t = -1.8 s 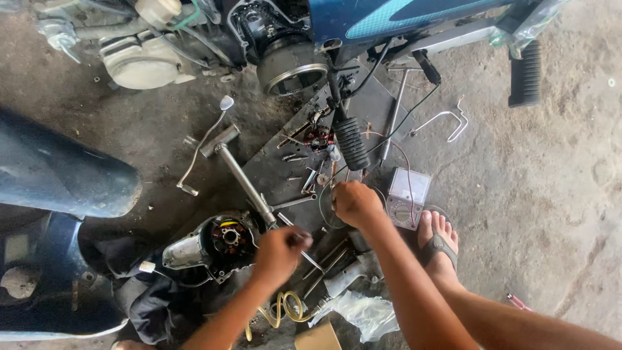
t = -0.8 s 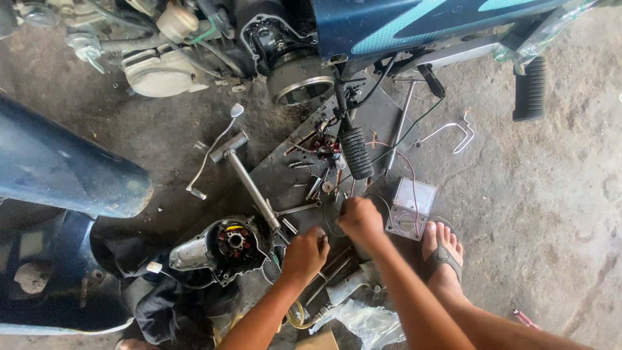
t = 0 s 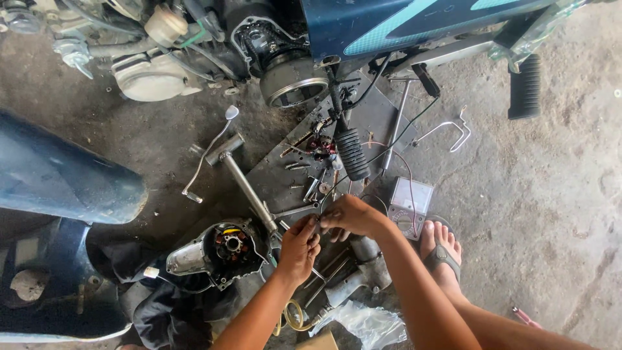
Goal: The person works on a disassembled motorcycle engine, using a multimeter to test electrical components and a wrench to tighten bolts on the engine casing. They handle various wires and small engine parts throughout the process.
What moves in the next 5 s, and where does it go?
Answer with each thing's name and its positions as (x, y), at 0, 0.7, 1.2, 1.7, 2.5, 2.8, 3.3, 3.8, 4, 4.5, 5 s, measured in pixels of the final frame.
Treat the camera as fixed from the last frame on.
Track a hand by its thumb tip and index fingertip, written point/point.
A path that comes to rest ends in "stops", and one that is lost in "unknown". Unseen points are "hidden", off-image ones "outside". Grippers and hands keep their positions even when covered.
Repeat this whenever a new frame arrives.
grey pneumatic impact wrench: (369, 269) (369, 269) (369, 269) (366, 273) (366, 314) (374, 307) stops
left hand: (313, 221)/(315, 221) (318, 237)/(322, 239) (326, 250)/(329, 254) (235, 194)/(245, 196) (217, 196)/(226, 199) (214, 193)/(225, 200) (228, 194)/(271, 209) (258, 197)/(291, 213) (273, 191)/(289, 206) (235, 145)/(259, 157) (304, 190)/(308, 179)
right hand: (323, 222)/(323, 224) (329, 195)/(336, 192) (347, 185)/(349, 180) (342, 222)/(358, 215) (358, 273)/(365, 265) (374, 224)/(372, 224) (347, 214)/(345, 210) (309, 230)/(315, 223) (288, 194)/(300, 186) (382, 204)/(380, 199) (362, 204)/(358, 215)

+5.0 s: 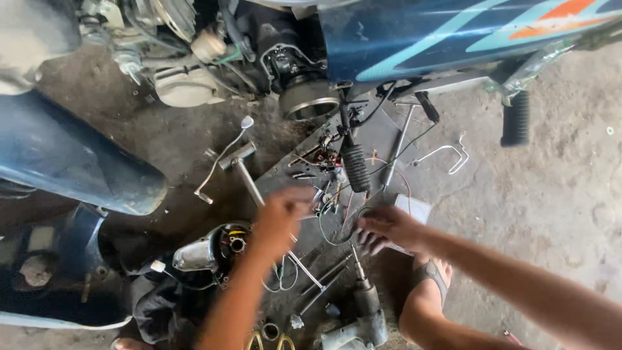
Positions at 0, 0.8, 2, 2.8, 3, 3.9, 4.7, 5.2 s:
large steel T-handle socket wrench: (253, 189) (253, 189) (253, 189) (253, 189) (253, 189) (253, 189) (252, 198) (237, 180)
left hand: (307, 203)/(311, 192) (360, 250)/(364, 231) (327, 232)/(324, 215) (333, 241)/(310, 213) (337, 243)/(311, 215) (351, 245)/(317, 221) (270, 200)/(249, 203) (245, 182)/(228, 188)
right hand: (362, 220)/(357, 229) (361, 208)/(338, 233) (359, 197)/(334, 227) (374, 192)/(329, 219) (374, 191)/(325, 218) (369, 200)/(329, 221) (371, 218)/(363, 220) (380, 216)/(374, 219)

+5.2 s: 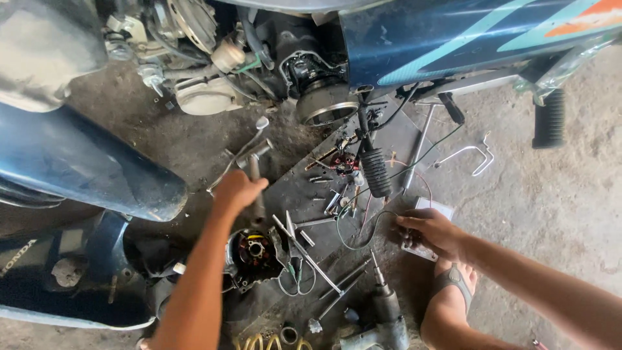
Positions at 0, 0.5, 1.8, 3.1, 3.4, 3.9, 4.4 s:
large steel T-handle socket wrench: (257, 183) (235, 152) (222, 150) stops
silver engine side cover with coil inside: (249, 256) (249, 256) (252, 250) (223, 251) (226, 247) (233, 243) (239, 231)
left hand: (263, 184)/(246, 190) (238, 172)/(236, 166) (237, 243)/(219, 248) (190, 251)/(188, 262) (198, 253)/(199, 259) (208, 241)/(195, 235) (326, 175)/(325, 148)
right hand: (399, 219)/(392, 222) (404, 225)/(399, 228) (399, 233)/(397, 241) (375, 221)/(378, 219) (385, 247)/(397, 243) (408, 225)/(409, 224) (395, 223)/(399, 223)

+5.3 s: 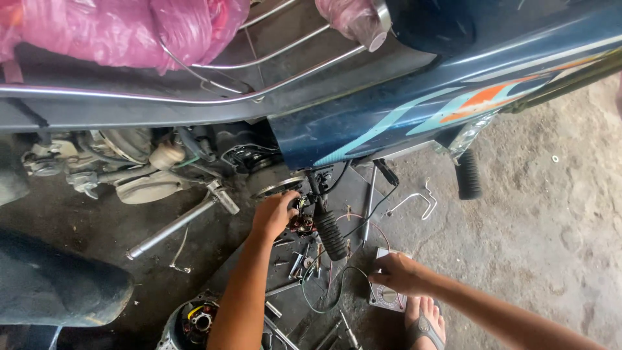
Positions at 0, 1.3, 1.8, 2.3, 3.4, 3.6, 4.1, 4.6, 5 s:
left hand: (295, 210)/(296, 194) (284, 242)/(276, 232) (291, 244)/(277, 239) (291, 247)/(280, 240) (284, 247)/(280, 243) (279, 245)/(265, 231) (289, 279)/(294, 277) (279, 266)/(275, 255) (298, 227)/(282, 215)
right hand: (370, 279)/(378, 278) (301, 267)/(304, 262) (299, 229)/(299, 230) (294, 232)/(296, 230) (296, 228)/(298, 228) (299, 252)/(301, 257) (292, 284)/(291, 289) (300, 305)/(302, 306) (299, 314)/(301, 312)

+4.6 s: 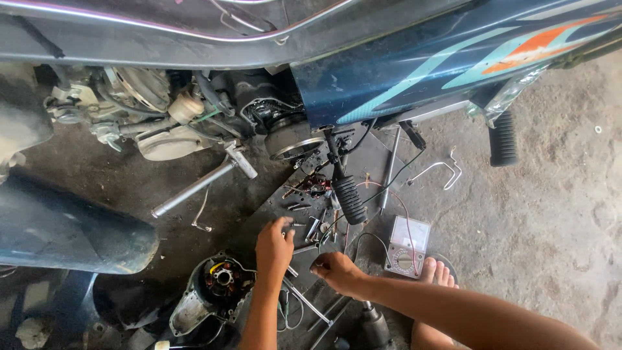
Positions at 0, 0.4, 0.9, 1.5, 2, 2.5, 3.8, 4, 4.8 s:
stator coil with copper windings and black cable: (316, 186) (317, 185) (313, 196) (311, 250) (343, 265) (351, 261) (384, 239) (390, 234) (404, 217)
left hand: (292, 231)/(289, 220) (313, 194)/(297, 180) (297, 198)/(292, 196) (270, 235)/(292, 241) (297, 245)/(321, 252) (302, 244)/(320, 253) (319, 238)/(340, 244) (325, 244)/(342, 247) (326, 261)/(325, 254)
right hand: (311, 269)/(313, 271) (309, 278)/(311, 276) (337, 261)/(337, 260) (338, 259)/(331, 251) (340, 260)/(329, 242) (338, 256)/(327, 241) (353, 211)/(348, 223) (362, 205)/(356, 219) (374, 192)/(367, 201)

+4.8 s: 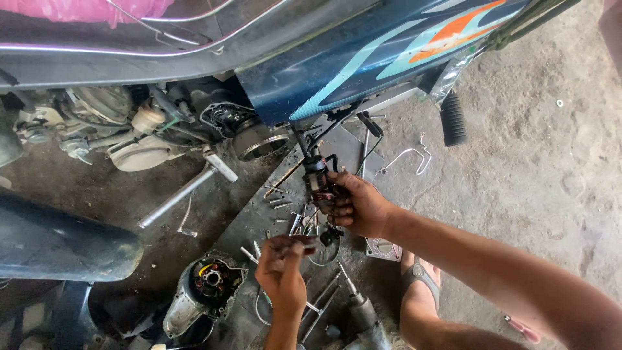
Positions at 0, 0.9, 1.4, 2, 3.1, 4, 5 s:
stator coil with copper windings and black cable: (319, 183) (347, 182) (360, 194) (392, 203) (338, 162) (330, 140) (330, 140)
green-handled scissors: (264, 297) (264, 297) (264, 297) (264, 297) (264, 297) (264, 297) (266, 274)
left hand: (297, 245)/(296, 239) (342, 254)/(333, 241) (362, 255)/(360, 248) (341, 250)/(339, 246) (407, 248)/(382, 215) (387, 279)/(381, 252) (281, 277)/(266, 272)
right hand: (335, 175)/(331, 185) (347, 170)/(350, 191) (361, 181)/(347, 192) (393, 197)/(391, 194) (338, 166)/(351, 156) (352, 199)/(357, 192) (360, 221)/(361, 213)

